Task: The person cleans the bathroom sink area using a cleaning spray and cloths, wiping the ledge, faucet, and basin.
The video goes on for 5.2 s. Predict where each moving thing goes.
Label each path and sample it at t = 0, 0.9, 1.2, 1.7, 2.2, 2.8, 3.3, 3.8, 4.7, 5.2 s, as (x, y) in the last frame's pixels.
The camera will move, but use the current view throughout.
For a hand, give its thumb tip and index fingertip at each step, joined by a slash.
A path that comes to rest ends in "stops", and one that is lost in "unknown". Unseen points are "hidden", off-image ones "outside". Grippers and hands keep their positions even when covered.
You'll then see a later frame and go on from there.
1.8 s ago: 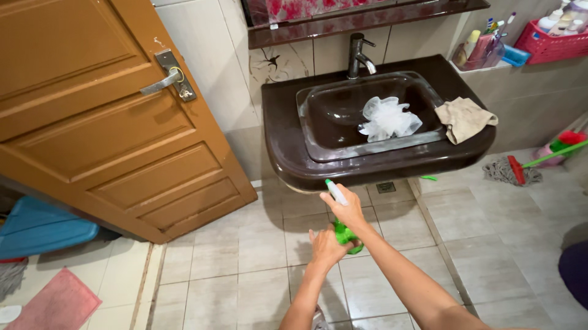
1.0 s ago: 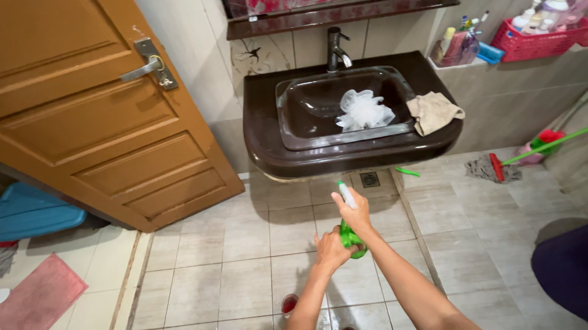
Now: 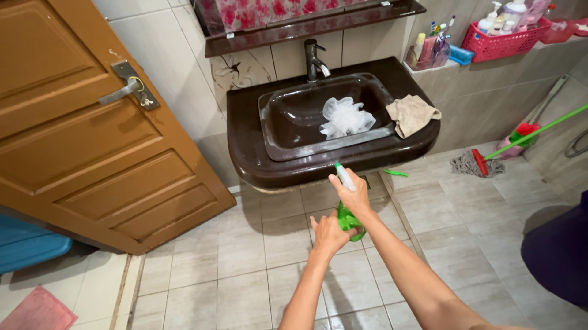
green spray bottle: (348, 209) (321, 189) (299, 189) (290, 199) (326, 215) (378, 228) (385, 207) (383, 154) (396, 112) (407, 81)
left hand: (362, 231)/(341, 218) (332, 212)/(314, 200) (313, 209)/(293, 199) (307, 218)/(288, 209) (343, 239)/(320, 224) (390, 255)/(370, 238) (397, 234)/(371, 214) (390, 182)/(371, 159) (399, 135)/(388, 117) (405, 107)/(390, 84)
right hand: (331, 176)/(339, 179) (305, 158)/(312, 159) (281, 160)/(291, 163) (264, 177)/(275, 178) (304, 189)/(315, 191) (363, 195)/(369, 197) (367, 175)/(376, 178) (367, 135)/(382, 117) (392, 108)/(402, 101) (405, 77)/(412, 69)

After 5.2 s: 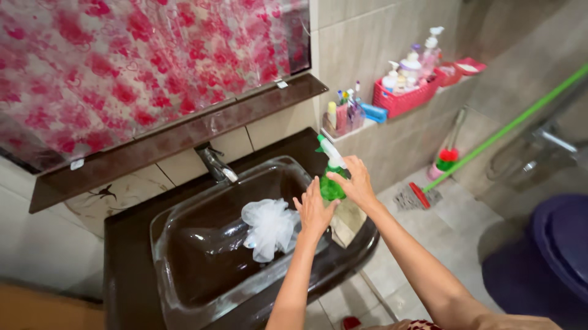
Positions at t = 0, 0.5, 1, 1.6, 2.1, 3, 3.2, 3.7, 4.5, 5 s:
green spray bottle: (334, 175) (329, 161) stops
white mesh bath sponge: (271, 228) (271, 228) (273, 231) (273, 233) (268, 229) (240, 240) (242, 241) (244, 246) (251, 253) (270, 265)
left hand: (339, 203)/(315, 178) (320, 206)/(300, 189) (293, 234)/(288, 230) (290, 231)/(283, 228) (263, 248)/(249, 232) (253, 241)/(252, 239) (246, 249)/(243, 246) (242, 241)/(241, 238) (260, 266)/(256, 262) (250, 264)/(260, 258)
right hand: (330, 175)/(335, 163) (325, 161)/(330, 151) (332, 164)/(340, 147) (308, 220)/(303, 207) (280, 217)/(278, 208) (260, 242)/(256, 231) (261, 255)/(251, 236) (258, 246)/(242, 234) (273, 259)/(265, 255) (279, 265)/(262, 244)

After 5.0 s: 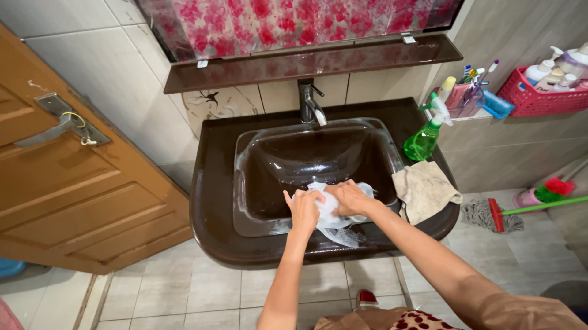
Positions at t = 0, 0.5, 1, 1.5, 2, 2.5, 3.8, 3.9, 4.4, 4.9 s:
white mesh bath sponge: (334, 210) (333, 177) (328, 194) (318, 208) (315, 164) (285, 197) (283, 158) (284, 155) (285, 165) (287, 170)
left hand: (311, 204)/(322, 202) (330, 203)/(325, 172) (325, 200)/(311, 176) (310, 206)/(307, 185) (302, 197)/(316, 206) (270, 192)/(276, 183) (260, 162)/(259, 157) (256, 158)/(266, 163) (283, 156)/(285, 143) (280, 160)/(285, 159)
right hand: (335, 215)/(326, 191) (331, 179)/(343, 168) (321, 191)/(321, 180) (318, 216)/(309, 184) (317, 168)/(335, 149) (288, 208)/(291, 190) (294, 167)/(289, 155) (296, 164)/(289, 152) (295, 174)/(284, 169) (295, 173)/(286, 157)

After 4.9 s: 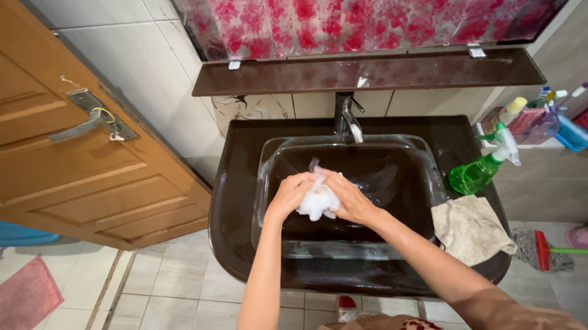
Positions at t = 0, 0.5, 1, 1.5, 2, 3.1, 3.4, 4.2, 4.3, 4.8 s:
white mesh bath sponge: (318, 197) (315, 175) (321, 132) (271, 145) (326, 130) (317, 135) (275, 135) (237, 141) (232, 149) (244, 136)
left hand: (310, 183)/(316, 182) (289, 181)/(284, 169) (269, 186)/(260, 167) (265, 182)/(254, 161) (265, 184)/(257, 157) (267, 184)/(259, 158) (269, 184)/(261, 157) (248, 178)/(242, 160) (248, 178)/(243, 167) (251, 185)/(243, 167)
right hand: (326, 203)/(319, 185) (321, 180)/(323, 162) (322, 139)/(331, 124) (273, 161)/(265, 141) (329, 131)/(329, 119) (316, 131)/(320, 125) (278, 140)/(275, 128) (242, 150)/(239, 141) (240, 159)/(236, 148) (248, 135)/(239, 128)

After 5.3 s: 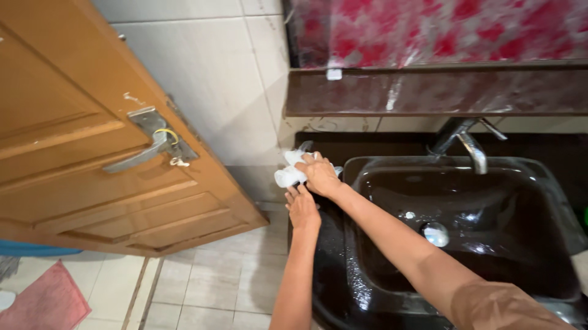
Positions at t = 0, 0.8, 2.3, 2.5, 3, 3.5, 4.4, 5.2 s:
white mesh bath sponge: (301, 169) (403, 153) (403, 163) (421, 167) (447, 178) (447, 176) (481, 159) (474, 168)
left hand: (314, 204)/(300, 187) (343, 206)/(319, 183) (320, 209)/(318, 197) (327, 207)/(319, 193) (322, 207)/(316, 191) (325, 204)/(316, 191) (428, 170)/(432, 142) (439, 161)/(455, 136)
right hand: (308, 181)/(296, 167) (404, 154)/(402, 141) (406, 187)/(402, 161) (431, 188)/(423, 162) (437, 186)/(430, 172) (457, 178)/(461, 155) (482, 165)/(489, 143) (475, 172)/(483, 159)

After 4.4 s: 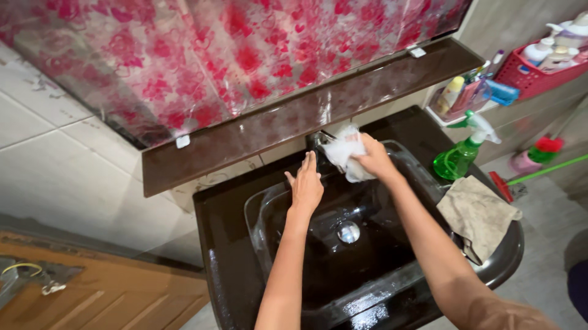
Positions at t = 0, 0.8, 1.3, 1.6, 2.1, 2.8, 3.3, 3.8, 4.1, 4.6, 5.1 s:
white mesh bath sponge: (348, 153) (347, 162) (342, 143) (342, 152) (341, 173) (349, 170) (312, 164) (317, 170) (315, 169) (316, 176) (257, 197)
left hand: (318, 176)/(310, 152) (320, 167)/(320, 142) (326, 173)/(329, 157) (326, 177)/(330, 168) (294, 199)/(293, 188) (299, 204)/(295, 189) (286, 205)/(277, 185) (296, 205)/(286, 184) (298, 205)/(288, 185) (266, 232)/(251, 213) (244, 242)/(227, 230)
right hand: (351, 157)/(347, 138) (349, 164)/(349, 152) (342, 143)/(341, 126) (335, 158)/(327, 148) (338, 183)/(326, 175) (349, 172)/(355, 158) (308, 171)/(292, 161) (310, 176)/(300, 166) (311, 176)/(296, 165) (325, 187)/(314, 168) (262, 205)/(250, 193)

